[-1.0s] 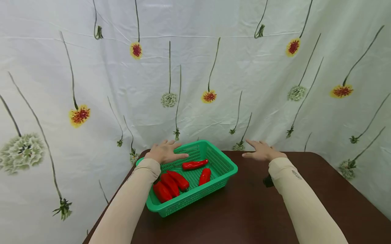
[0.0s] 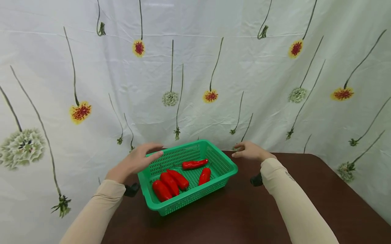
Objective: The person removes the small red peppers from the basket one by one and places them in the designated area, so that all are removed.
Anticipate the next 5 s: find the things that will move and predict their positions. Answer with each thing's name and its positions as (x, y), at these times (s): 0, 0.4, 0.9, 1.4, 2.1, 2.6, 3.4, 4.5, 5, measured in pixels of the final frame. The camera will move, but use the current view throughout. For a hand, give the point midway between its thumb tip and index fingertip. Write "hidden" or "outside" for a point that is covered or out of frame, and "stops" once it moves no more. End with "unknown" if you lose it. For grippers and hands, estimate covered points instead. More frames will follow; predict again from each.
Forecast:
small red pepper: (205, 177) (205, 177) (205, 177) (205, 177) (205, 177) (205, 177) (205, 177) (208, 184) (205, 186)
left hand: (156, 150) (145, 163) (143, 178) (142, 180) (142, 182) (143, 183) (146, 184) stops
right hand: (225, 151) (220, 153) (214, 155) (210, 157) (205, 159) (204, 160) (203, 168) (201, 177) (200, 177)

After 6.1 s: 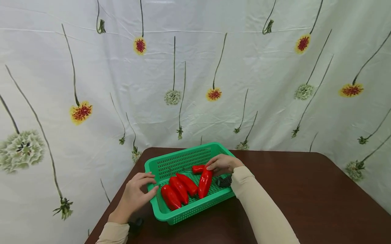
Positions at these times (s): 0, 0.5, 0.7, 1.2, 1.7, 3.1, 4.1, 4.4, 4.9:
small red pepper: (205, 183) (204, 175) (203, 172) (208, 171) (226, 169) (257, 176) (263, 184) (262, 188) (263, 190)
right hand: (198, 167) (197, 158) (196, 155) (199, 152) (217, 150) (248, 158) (252, 166) (252, 170) (251, 174)

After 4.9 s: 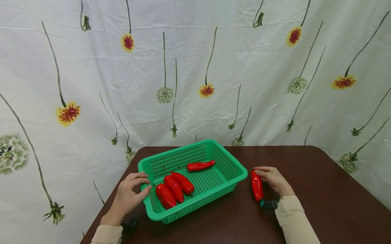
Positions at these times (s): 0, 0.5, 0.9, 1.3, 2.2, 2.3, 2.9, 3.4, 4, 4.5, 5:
right hand: (246, 170) (246, 170) (245, 170) (245, 171) (249, 169) (251, 168) (240, 154) (225, 149) (207, 152) (201, 156) (197, 160)

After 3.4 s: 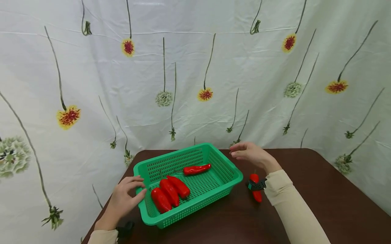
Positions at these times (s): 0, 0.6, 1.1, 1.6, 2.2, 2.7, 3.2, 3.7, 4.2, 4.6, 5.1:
right hand: (223, 152) (206, 155) (200, 158) (195, 163) (193, 165) (191, 164) (192, 167) (192, 170) (193, 172) stops

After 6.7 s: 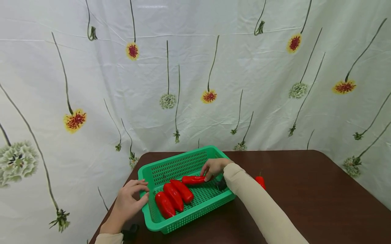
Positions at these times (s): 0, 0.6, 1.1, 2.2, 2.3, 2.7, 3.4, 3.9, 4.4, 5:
small red pepper: (195, 180) (194, 176) (193, 172) (195, 161) (195, 161) (198, 159) (208, 154) (220, 149) (231, 149) (245, 157)
right hand: (195, 178) (193, 175) (192, 172) (194, 162) (195, 162) (198, 161) (207, 159) (217, 154) (228, 155) (239, 162)

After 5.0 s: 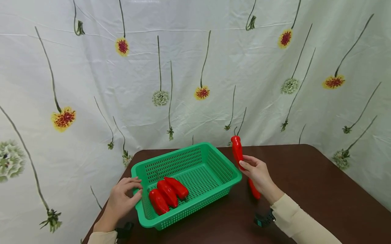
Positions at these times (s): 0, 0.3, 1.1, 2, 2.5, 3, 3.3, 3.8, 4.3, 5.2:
small red pepper: (238, 153) (244, 160) (258, 168) (265, 172) (264, 175) (264, 177) (264, 179) stops
right hand: (233, 158) (238, 165) (252, 173) (258, 176) (259, 179) (259, 181) (259, 182) (259, 184) (259, 186) (259, 181)

